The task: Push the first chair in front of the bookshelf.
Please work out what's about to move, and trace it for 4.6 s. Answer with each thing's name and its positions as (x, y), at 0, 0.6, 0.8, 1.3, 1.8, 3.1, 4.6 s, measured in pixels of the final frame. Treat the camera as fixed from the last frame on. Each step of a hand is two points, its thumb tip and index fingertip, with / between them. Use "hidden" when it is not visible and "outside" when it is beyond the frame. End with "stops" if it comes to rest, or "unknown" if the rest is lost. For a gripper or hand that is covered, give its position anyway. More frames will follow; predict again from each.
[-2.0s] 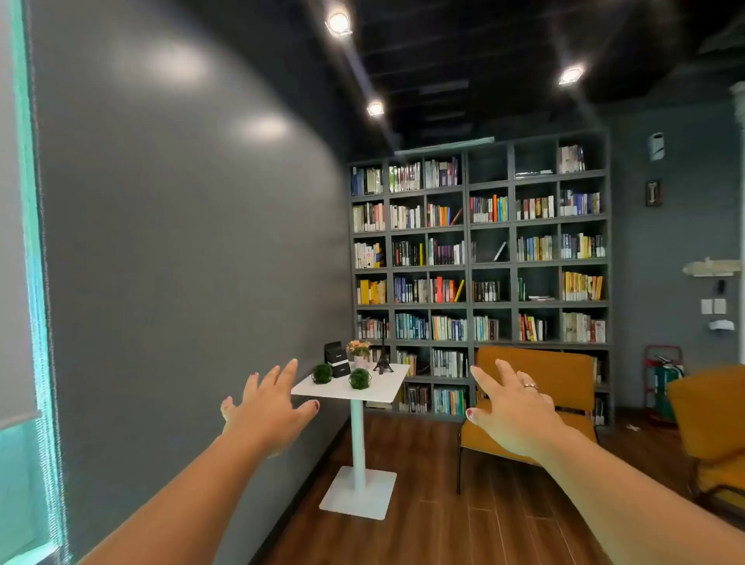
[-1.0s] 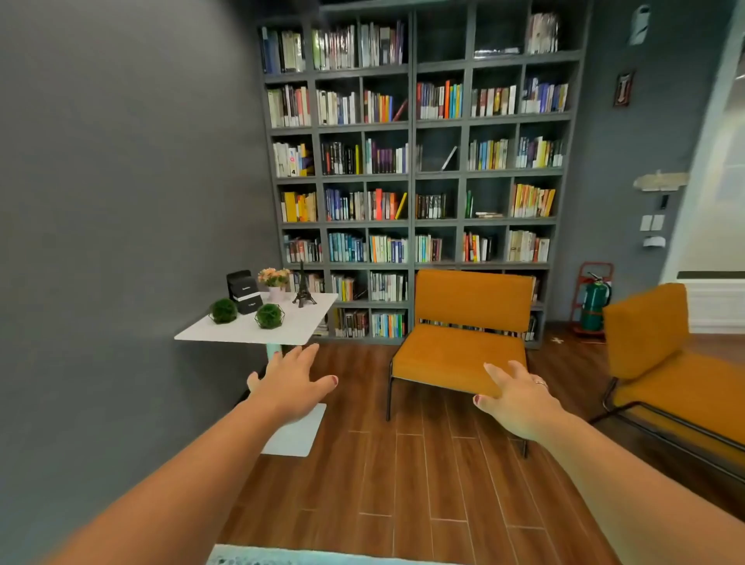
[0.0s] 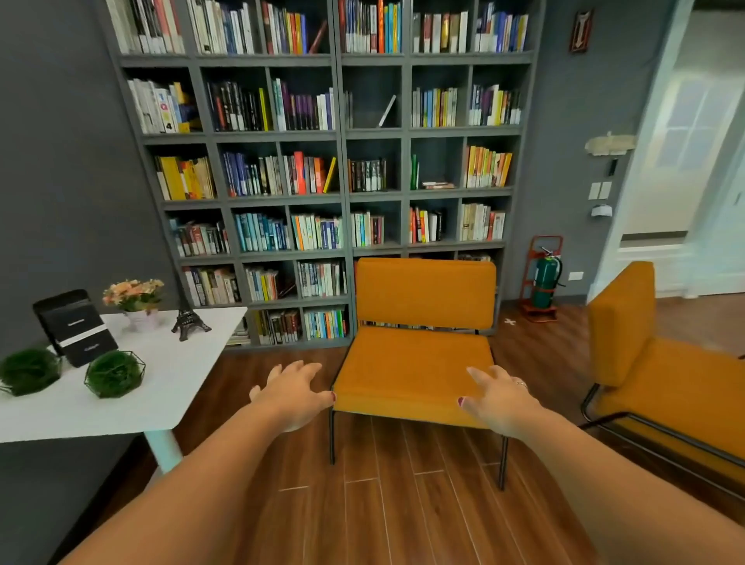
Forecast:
mustard yellow chair: (419, 344) (419, 344) (419, 344) (419, 344) (419, 344) (419, 344) (400, 340)
left hand: (334, 387)/(318, 355) (410, 302)/(394, 292) (429, 294)/(414, 287) (463, 263)/(451, 260) (499, 248)/(487, 245) (457, 240)/(445, 241) (457, 262)/(440, 263)
right hand: (457, 393)/(467, 362) (489, 308)/(496, 295) (500, 300)/(506, 290) (522, 268)/(528, 258) (546, 253)/(550, 245) (491, 239)/(489, 236) (470, 237)/(459, 236)

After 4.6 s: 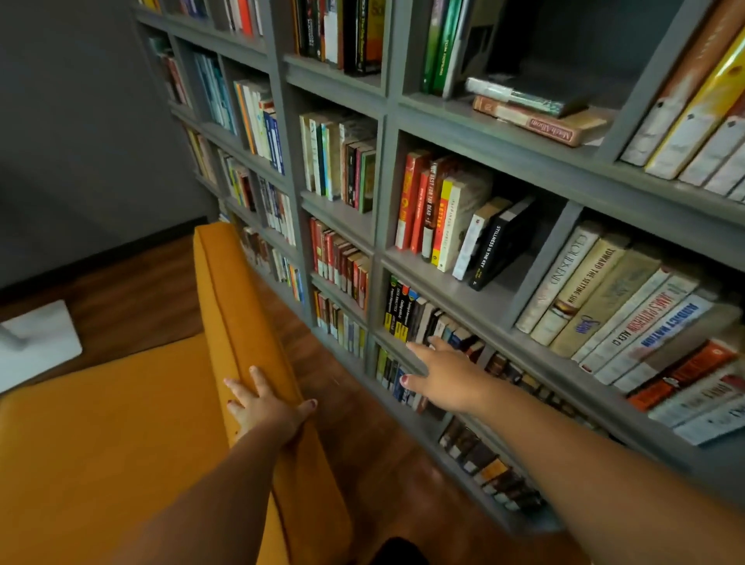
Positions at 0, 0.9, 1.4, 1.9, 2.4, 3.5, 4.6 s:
mustard yellow chair: (192, 408) (188, 467) (191, 472) (190, 465) (177, 464) (118, 460) (32, 454)
left hand: (315, 399)/(248, 365) (275, 347)/(218, 356) (288, 394)/(226, 419) (307, 406)/(230, 439) (288, 393)/(216, 418) (205, 374)/(131, 397) (68, 358)/outside
right hand: (398, 374)/(405, 334) (264, 319)/(275, 312) (255, 357)/(278, 337) (245, 369)/(273, 364) (235, 360)/(260, 355) (158, 344)/(190, 339) (31, 331)/(78, 326)

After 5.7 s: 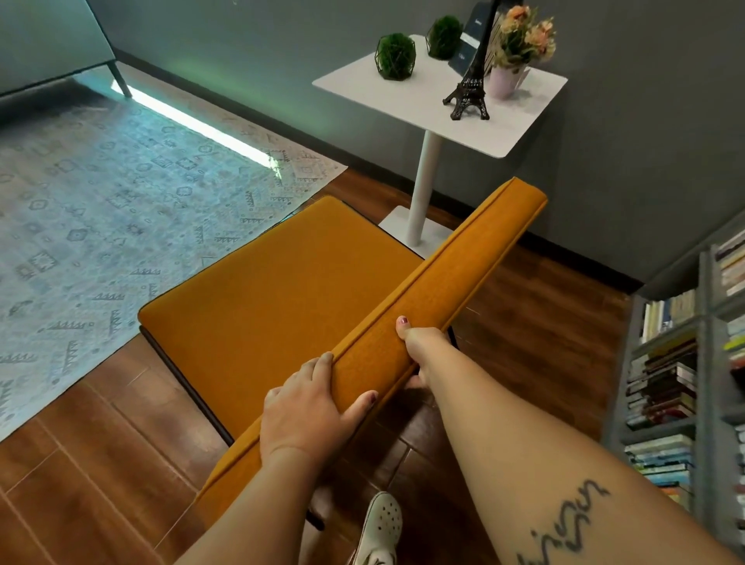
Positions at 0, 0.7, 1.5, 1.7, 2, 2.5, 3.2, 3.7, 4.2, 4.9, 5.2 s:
mustard yellow chair: (332, 317) (336, 282) (337, 265) (337, 262) (337, 263) (326, 264) (324, 273) (318, 283) (302, 293) (298, 277) (302, 270)
left hand: (374, 381)/(328, 337) (377, 326)/(333, 294) (374, 299)/(331, 272) (372, 297)/(330, 271) (371, 296)/(328, 273) (325, 366)/(275, 333) (315, 396)/(278, 368) (318, 413)/(274, 382) (307, 391)/(270, 375) (324, 362)/(298, 346) (327, 366)/(305, 352)
right hand: (396, 319)/(425, 341) (392, 278)/(419, 298) (386, 256)/(413, 276) (387, 255)/(413, 274) (385, 253)/(411, 273) (341, 277)/(330, 269) (317, 384)/(286, 321) (294, 373)/(290, 311) (312, 335)/(397, 320) (355, 272)/(408, 295) (363, 273)/(415, 297)

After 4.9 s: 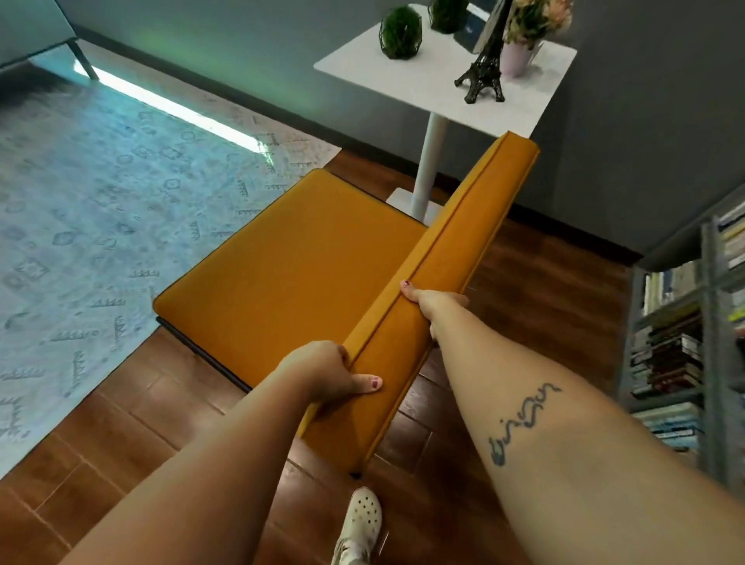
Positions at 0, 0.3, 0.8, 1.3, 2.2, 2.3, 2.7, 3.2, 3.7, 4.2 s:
mustard yellow chair: (340, 291) (344, 303) (348, 310) (359, 304) (391, 289) (397, 285) (403, 284) (418, 283) (405, 291) (399, 291)
left hand: (384, 381)/(347, 362) (385, 384)/(353, 366) (388, 383)/(365, 363) (370, 354)/(362, 350) (357, 369)/(432, 378) (359, 371)/(435, 384) (384, 389)/(454, 392) (377, 382)/(463, 381) (421, 399)/(451, 379) (341, 327)/(389, 315)
right hand: (398, 282)/(447, 299) (405, 282)/(454, 300) (409, 281)/(459, 308) (407, 362)/(419, 384) (327, 408)/(406, 432) (332, 411)/(406, 431) (354, 416)/(427, 439) (350, 421)/(431, 447) (344, 424)/(422, 447) (318, 415)/(379, 451)

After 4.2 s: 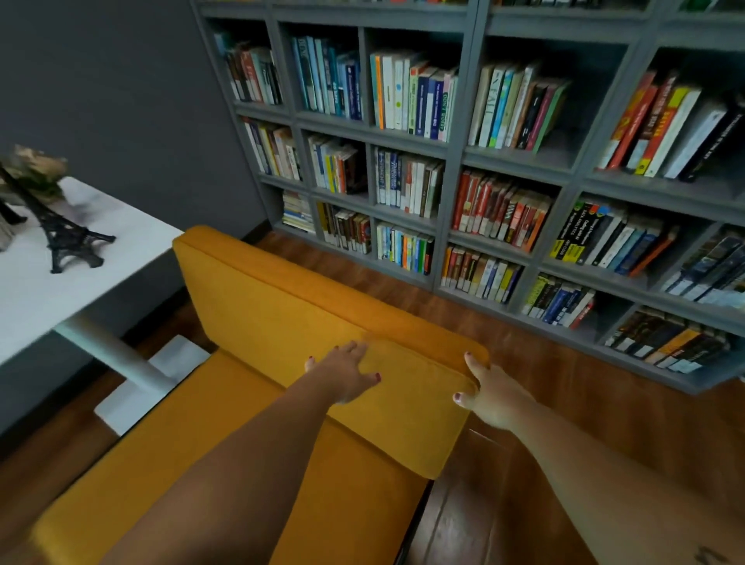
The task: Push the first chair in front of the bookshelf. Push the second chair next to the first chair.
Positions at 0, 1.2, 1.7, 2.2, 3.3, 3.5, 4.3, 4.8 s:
mustard yellow chair: (268, 402) (366, 511) stops
left hand: (381, 372)/(366, 339) outside unknown
right hand: (451, 390)/(467, 346) outside unknown

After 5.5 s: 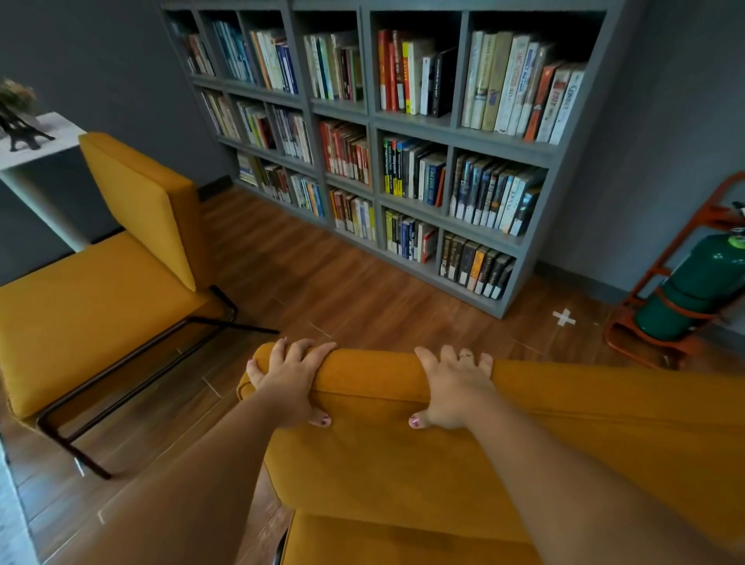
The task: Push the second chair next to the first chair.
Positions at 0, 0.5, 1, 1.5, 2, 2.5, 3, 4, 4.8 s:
mustard yellow chair: (471, 489) (458, 450) (439, 416) (435, 389) (435, 368) (426, 360) (448, 366) (425, 364) (393, 370)
left hand: (332, 412)/(336, 336) (336, 363)/(346, 299) (342, 316)/(358, 261) (348, 286)/(367, 237) (354, 264)/(376, 220) (359, 258)/(379, 216) (478, 266)/(473, 246) (558, 330)/(558, 287) (492, 344)/(504, 301)
right hand: (407, 417)/(417, 339) (399, 371)/(417, 307) (395, 324)/(420, 272) (398, 296)/(424, 252) (399, 275)/(428, 237) (397, 264)/(431, 229) (563, 285)/(598, 286) (670, 324)/(718, 347) (608, 345)/(644, 369)

